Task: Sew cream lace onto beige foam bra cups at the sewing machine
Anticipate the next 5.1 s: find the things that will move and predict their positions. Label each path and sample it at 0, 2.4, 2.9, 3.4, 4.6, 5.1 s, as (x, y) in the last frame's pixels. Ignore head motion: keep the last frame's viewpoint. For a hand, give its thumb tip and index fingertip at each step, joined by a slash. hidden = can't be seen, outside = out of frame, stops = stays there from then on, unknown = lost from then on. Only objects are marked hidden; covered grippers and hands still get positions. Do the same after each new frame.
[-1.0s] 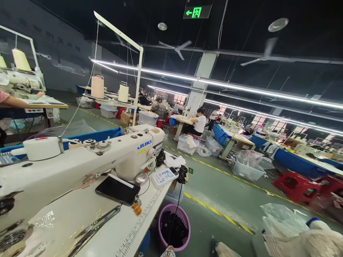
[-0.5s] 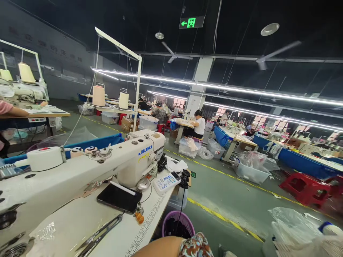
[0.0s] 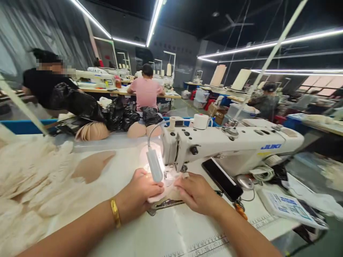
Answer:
beige bra cup with lace sewn on: (169, 190) (167, 189) (166, 190) (161, 191) (149, 164) (146, 166)
right hand: (180, 187)/(174, 188) (179, 178)/(175, 176) (179, 179)/(175, 178) (175, 190)/(171, 195) (172, 186)/(168, 184) (168, 180)/(169, 177)

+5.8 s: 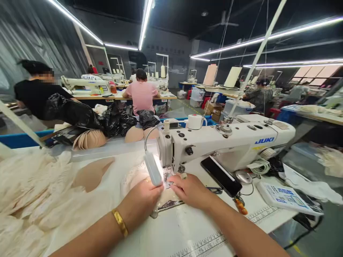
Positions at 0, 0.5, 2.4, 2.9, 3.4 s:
dark metal scissors: (213, 190) (213, 190) (213, 190) (213, 190) (201, 189)
left hand: (161, 188)/(168, 193) (162, 185)/(165, 194) outside outside outside
right hand: (174, 184)/(170, 184) (174, 184)/(169, 185) outside outside (206, 192)/(202, 189)

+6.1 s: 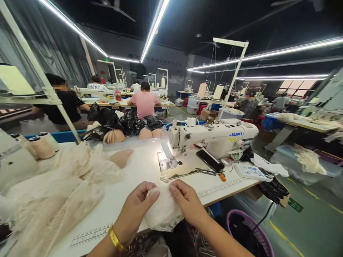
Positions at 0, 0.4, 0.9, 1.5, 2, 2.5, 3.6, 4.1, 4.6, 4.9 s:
cream lace piece: (162, 208) (159, 207) (164, 193) (167, 197) (170, 189) (152, 160) (168, 172) stops
beige foam bra cup: hidden (117, 159) (126, 155) (167, 170) (170, 179) (159, 160) (171, 162) stops
left hand: (162, 188)/(153, 196) (157, 186)/(148, 195) (130, 155)/(127, 155) (158, 162)/(157, 164) (164, 191)/(166, 164) (145, 170)/(153, 172) (164, 170)/(166, 175) (165, 172)/(170, 174) (167, 171)/(171, 173) (168, 167)/(171, 171)
right hand: (172, 183)/(173, 193) (169, 178)/(168, 189) (168, 167)/(169, 177) (177, 159)/(170, 171) (167, 181)/(166, 180) (167, 169)/(165, 171) (178, 171)/(173, 176) (179, 171)/(174, 176) (179, 170)/(174, 173) (178, 168)/(173, 170)

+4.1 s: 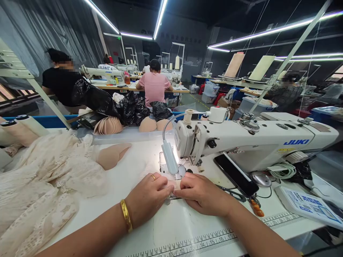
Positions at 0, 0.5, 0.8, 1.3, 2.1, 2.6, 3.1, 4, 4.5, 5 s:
cream lace piece: (171, 191) (172, 189) (171, 190) (172, 189) (165, 188) (163, 201) (161, 218) (153, 235) (157, 234) (147, 196)
beige foam bra cup: (174, 186) (174, 184) (174, 186) (175, 183) (169, 192) (176, 220) outside outside outside (160, 241)
left hand: (163, 190)/(171, 193) (167, 189)/(173, 193) (169, 183)/(172, 189) (172, 175)/(174, 181) (163, 186)/(168, 185) unknown
right hand: (185, 192)/(177, 198) (185, 189)/(177, 192) (184, 185)/(176, 186) (186, 180)/(177, 179) (172, 183)/(168, 173) unknown

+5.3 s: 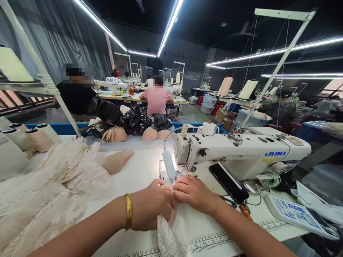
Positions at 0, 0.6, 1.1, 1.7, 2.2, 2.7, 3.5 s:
cream lace piece: (169, 236) (175, 218) (154, 204) (160, 203) (167, 204) (145, 203) hidden
beige foam bra cup: (171, 200) (174, 193) (164, 188) (143, 181) (137, 186) (142, 188) (139, 185)
left hand: (161, 223)/(160, 232) (168, 211)/(163, 215) (167, 172)/(169, 172) (181, 151)/(190, 153) (173, 193)/(181, 200) (182, 204)/(191, 197) (166, 182)/(175, 178)
right hand: (178, 193)/(175, 199) (186, 186)/(179, 192) (185, 188)/(178, 192) (185, 187)/(177, 190) (184, 187)/(180, 191) (187, 178)/(184, 183) (179, 169)/(182, 173)

